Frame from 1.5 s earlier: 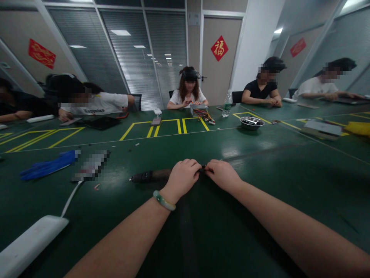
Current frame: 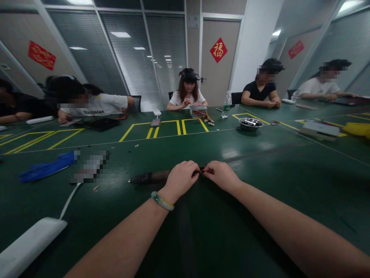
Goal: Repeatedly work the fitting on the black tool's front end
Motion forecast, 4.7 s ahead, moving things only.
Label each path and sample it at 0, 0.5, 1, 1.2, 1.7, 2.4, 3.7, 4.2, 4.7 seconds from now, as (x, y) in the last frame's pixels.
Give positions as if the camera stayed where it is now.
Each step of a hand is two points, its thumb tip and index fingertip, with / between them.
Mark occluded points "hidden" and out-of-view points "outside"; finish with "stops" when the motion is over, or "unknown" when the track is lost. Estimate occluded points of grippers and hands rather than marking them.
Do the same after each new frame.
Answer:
black electric screwdriver with short cord: (167, 175) (166, 175) (160, 177) (158, 178) (160, 177) (199, 164) (296, 154) stops
left hand: (198, 175)/(199, 173) (198, 174)/(198, 172) (198, 174)/(198, 172) (198, 174)/(198, 171) (198, 174)/(199, 167) (198, 176)/(206, 168) unknown
right hand: (205, 174)/(205, 173) (205, 172)/(203, 172) (204, 171)/(202, 171) (204, 171)/(202, 171) (203, 171)/(200, 169) (227, 158)/(227, 159) (177, 210)/(172, 180) (185, 210)/(177, 179) (186, 210)/(176, 179)

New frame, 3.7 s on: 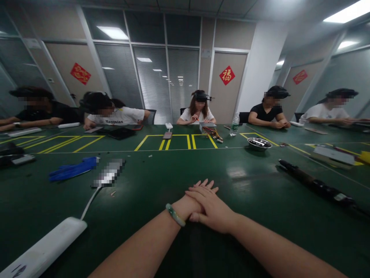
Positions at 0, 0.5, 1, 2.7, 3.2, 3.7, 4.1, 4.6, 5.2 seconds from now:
black electric screwdriver with short cord: (315, 184) (315, 184) (315, 184) (315, 184) (236, 187) (188, 189) (183, 192) stops
right hand: (191, 225)/(186, 194) (199, 227)/(191, 193) (199, 227)/(190, 193) unknown

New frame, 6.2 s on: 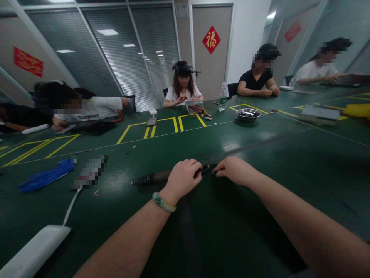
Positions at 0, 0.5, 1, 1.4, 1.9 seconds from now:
right hand: (218, 175)/(214, 174) (209, 169)/(209, 170) (208, 170)/(208, 171) (207, 168)/(207, 169) (207, 167)/(205, 166)

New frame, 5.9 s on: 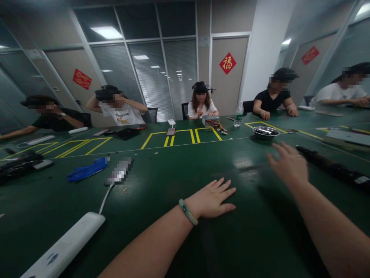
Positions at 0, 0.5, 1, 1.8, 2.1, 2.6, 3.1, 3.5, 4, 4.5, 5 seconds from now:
black electric screwdriver with short cord: (334, 167) (314, 163) (302, 160) (194, 189) stops
left hand: (236, 210)/(238, 189) (237, 210)/(239, 189) (237, 210)/(239, 186) (227, 180)/(226, 172) (227, 183)/(223, 173) (226, 193)/(224, 183) (225, 193)/(223, 183) (222, 191)/(222, 183) (224, 189)/(222, 183) stops

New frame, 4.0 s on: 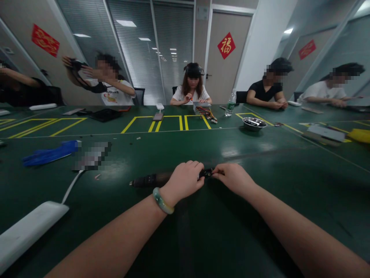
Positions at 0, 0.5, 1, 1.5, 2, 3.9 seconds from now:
black electric screwdriver with short cord: (170, 178) (172, 178) (172, 177) (172, 177) (171, 178) (305, 151)
left hand: (205, 178)/(203, 172) (206, 177)/(206, 173) (206, 176)/(206, 173) (207, 176)/(205, 174) (207, 178)/(207, 171) (203, 190)/(211, 172)
right hand: (215, 174)/(213, 175) (214, 174)/(214, 175) (213, 174)/(212, 174) (212, 171)/(209, 171) (212, 171)/(209, 173) (174, 203)/(169, 181)

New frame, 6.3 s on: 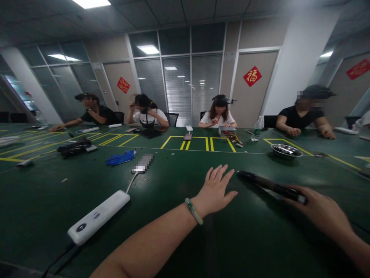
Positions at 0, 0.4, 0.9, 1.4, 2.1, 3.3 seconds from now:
black electric screwdriver with short cord: (272, 186) (197, 187) (195, 186) (197, 186) (204, 186) (201, 186)
left hand: (238, 194)/(235, 171) (226, 186)/(225, 177) (224, 201)/(223, 187) (224, 198)/(224, 188) (228, 196)/(227, 194) (228, 196)/(227, 194)
right hand: (289, 197)/(290, 189) (216, 195)/(211, 185) (250, 215)/(251, 216) (245, 183)/(242, 182) (243, 201)/(242, 200) (235, 195)/(234, 196)

